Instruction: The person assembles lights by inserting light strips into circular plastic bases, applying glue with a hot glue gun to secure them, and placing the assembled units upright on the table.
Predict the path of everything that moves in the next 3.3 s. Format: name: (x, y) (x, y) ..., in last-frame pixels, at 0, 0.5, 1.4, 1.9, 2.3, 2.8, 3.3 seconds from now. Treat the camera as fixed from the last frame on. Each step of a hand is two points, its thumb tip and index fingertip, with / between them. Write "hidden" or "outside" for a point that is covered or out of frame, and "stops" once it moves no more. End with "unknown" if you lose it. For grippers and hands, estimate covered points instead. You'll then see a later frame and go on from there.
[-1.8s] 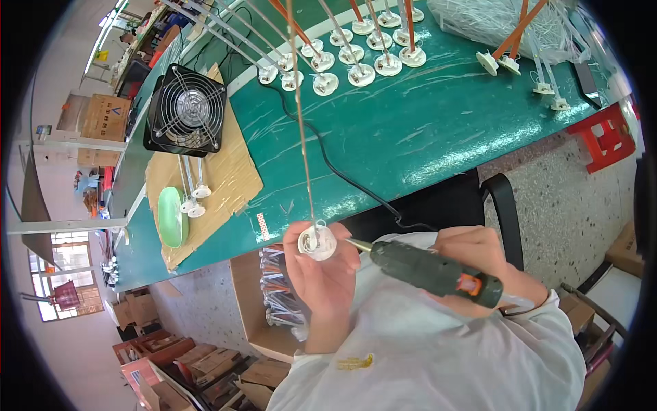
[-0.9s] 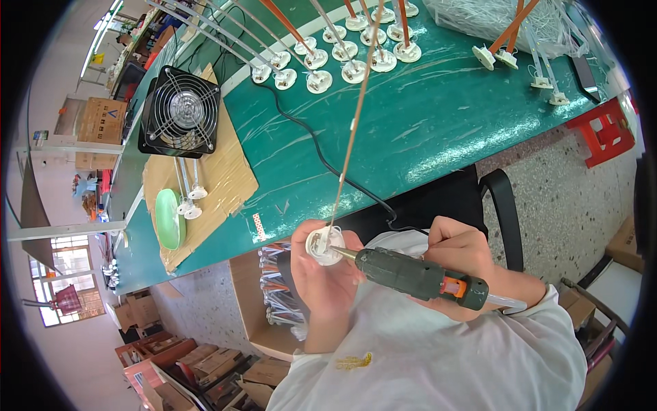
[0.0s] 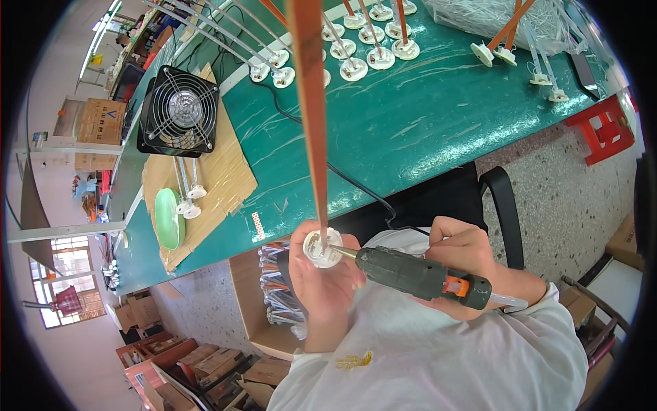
dark green hot glue gun: (421, 276) (421, 279) (417, 279) (417, 284) (435, 287) (460, 124) (444, 109)
LED strip with round white base: (323, 248) (324, 247) (323, 244) (320, 246) (285, 234) (273, 229) (340, 188)
left hand: (287, 262)/(314, 223) (288, 260)/(315, 219) (291, 258)/(313, 217) (291, 261)/(311, 220) (260, 250)/(272, 212) (244, 247)/(250, 214) (317, 202)/(327, 161)
right hand: (419, 292)/(426, 275) (421, 295)/(427, 276) (420, 296)/(426, 274) (423, 298)/(425, 277) (456, 294)/(461, 273) (463, 159)/(478, 132) (445, 157)/(463, 96)

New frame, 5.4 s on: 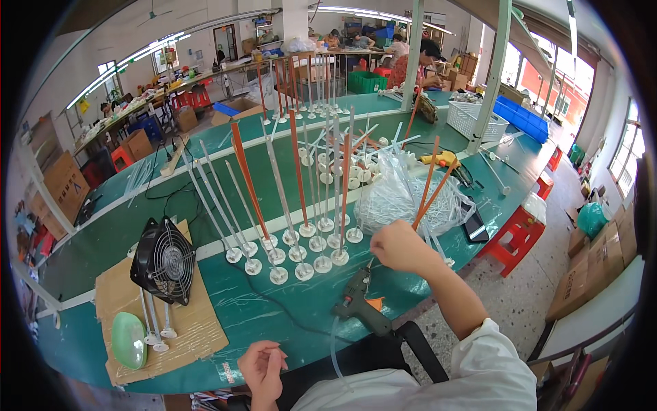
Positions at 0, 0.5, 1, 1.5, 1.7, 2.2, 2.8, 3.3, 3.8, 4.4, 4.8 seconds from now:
left hand: (276, 349)/(278, 346) (422, 397)/(441, 378) (279, 345)/(269, 337) (279, 356)/(269, 346) (275, 360)/(267, 350) (272, 351)/(268, 344) (264, 344)/(259, 340) (289, 346)/(275, 337) (393, 379)/(377, 345) (352, 351)/(359, 354) (368, 391)/(364, 369)
right hand: (378, 251)/(378, 249) (384, 395)/(367, 397) (372, 242)/(374, 237) (374, 239)/(375, 238) (393, 245)/(395, 244) (463, 272)/(465, 274) (394, 237)/(403, 248) (381, 261)/(391, 266) (350, 389)/(349, 384) (363, 397)/(369, 397) (374, 394)/(380, 400)

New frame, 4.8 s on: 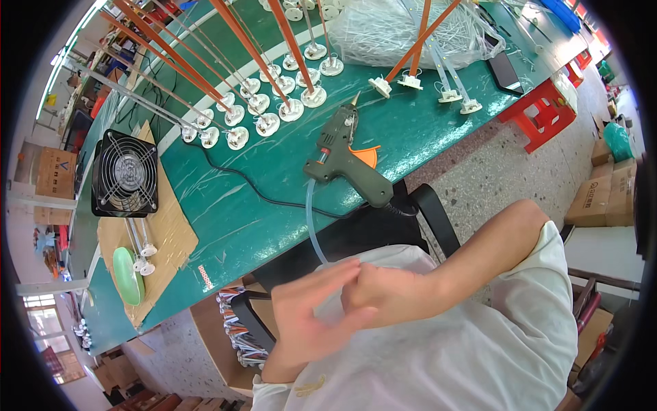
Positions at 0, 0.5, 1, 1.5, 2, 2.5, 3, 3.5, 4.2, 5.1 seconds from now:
LED strip with round white base: (380, 86) (380, 86) (380, 86) (380, 86) (380, 86) (380, 86) (380, 86) (380, 86) (411, 147) (318, 297)
left hand: (360, 296)/(352, 263) (342, 279)/(342, 269) (247, 288)/(259, 287) (159, 334)/(164, 327) (202, 331)/(200, 333) (214, 331)/(211, 333) (263, 296)/(244, 289) (269, 300)/(257, 300) (271, 323)/(261, 307) (339, 309)/(293, 271)
right hand: (376, 289)/(382, 301) (388, 295)/(389, 303) (392, 324)/(392, 324) (420, 252)/(436, 245) (423, 216)/(436, 213) (431, 188)/(442, 188) (433, 111)/(445, 122) (398, 67)/(416, 86) (443, 114)/(441, 125) (338, 277)/(333, 272)

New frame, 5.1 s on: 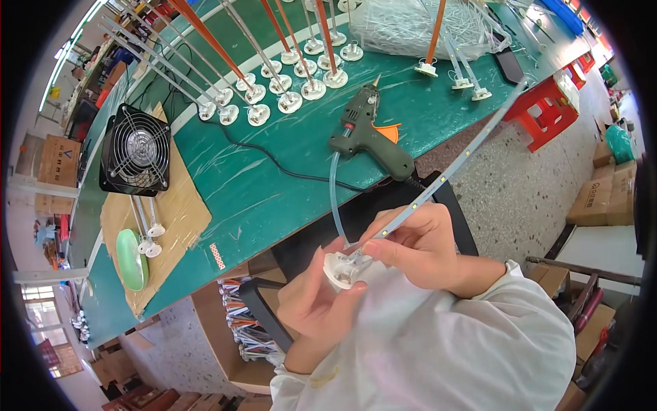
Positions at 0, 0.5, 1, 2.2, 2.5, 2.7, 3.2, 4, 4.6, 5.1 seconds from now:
dark green hot glue gun: (365, 133) (365, 133) (365, 133) (365, 133) (365, 133) (365, 133) (365, 133) (379, 145) (389, 340) (347, 372)
LED strip with round white base: (341, 270) (347, 257) (310, 252) (241, 263) (257, 260) (269, 259) (300, 250) (254, 267) (266, 270) (299, 263)
left hand: (362, 283)/(318, 240) (367, 274)/(333, 229) (303, 270)/(293, 221) (221, 277)/(224, 238) (230, 275)/(241, 232) (235, 273)/(257, 230) (264, 261)/(288, 218) (237, 286)/(235, 249) (255, 288)/(236, 252) (288, 276)/(282, 240)
right hand: (366, 244)/(361, 240) (371, 239)/(366, 236) (390, 216)/(376, 214) (474, 164)/(465, 166) (361, 266)/(357, 248) (320, 290)/(307, 275) (335, 277)/(328, 271) (416, 156)/(397, 133) (396, 319)/(389, 304) (350, 339)/(348, 333)

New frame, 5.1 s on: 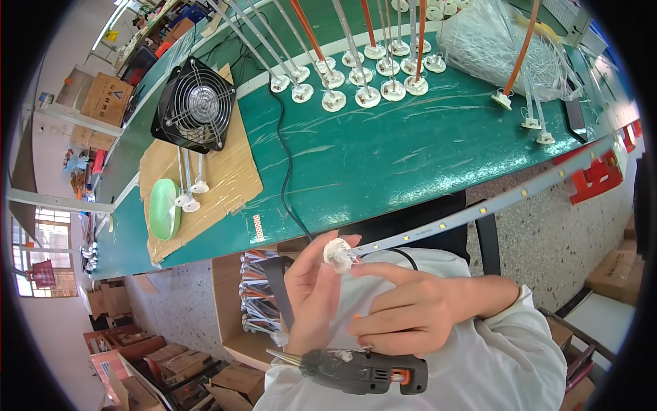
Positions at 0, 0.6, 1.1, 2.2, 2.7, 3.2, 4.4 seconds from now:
dark green hot glue gun: (361, 372) (352, 367) (419, 338) (390, 291) (387, 299) (388, 308) (391, 307)
LED strip with round white base: (340, 255) (348, 261) (320, 246) (312, 258) (312, 260) (311, 265) (312, 268)
left hand: (329, 266)/(332, 229) (343, 274)/(344, 239) (313, 257)/(309, 222) (321, 277)/(293, 243) (321, 276)/(290, 245) (328, 277)/(292, 264) (329, 279)/(297, 269)
right hand: (372, 341)/(372, 335) (371, 336)/(379, 330) (410, 320)/(406, 313) (392, 300)/(387, 272) (394, 309)/(389, 280) (398, 311)/(400, 292) (400, 316)/(398, 292)

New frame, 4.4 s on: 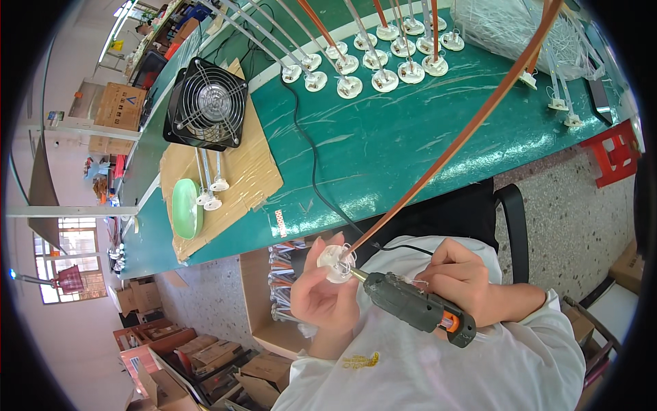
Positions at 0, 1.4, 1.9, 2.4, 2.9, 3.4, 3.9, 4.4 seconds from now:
left hand: (354, 274)/(319, 266) (343, 284)/(310, 256) (324, 292)/(313, 241) (300, 274)/(325, 231) (299, 274)/(329, 233) (299, 276)/(329, 235) (295, 275)/(328, 235) (305, 276)/(324, 231)

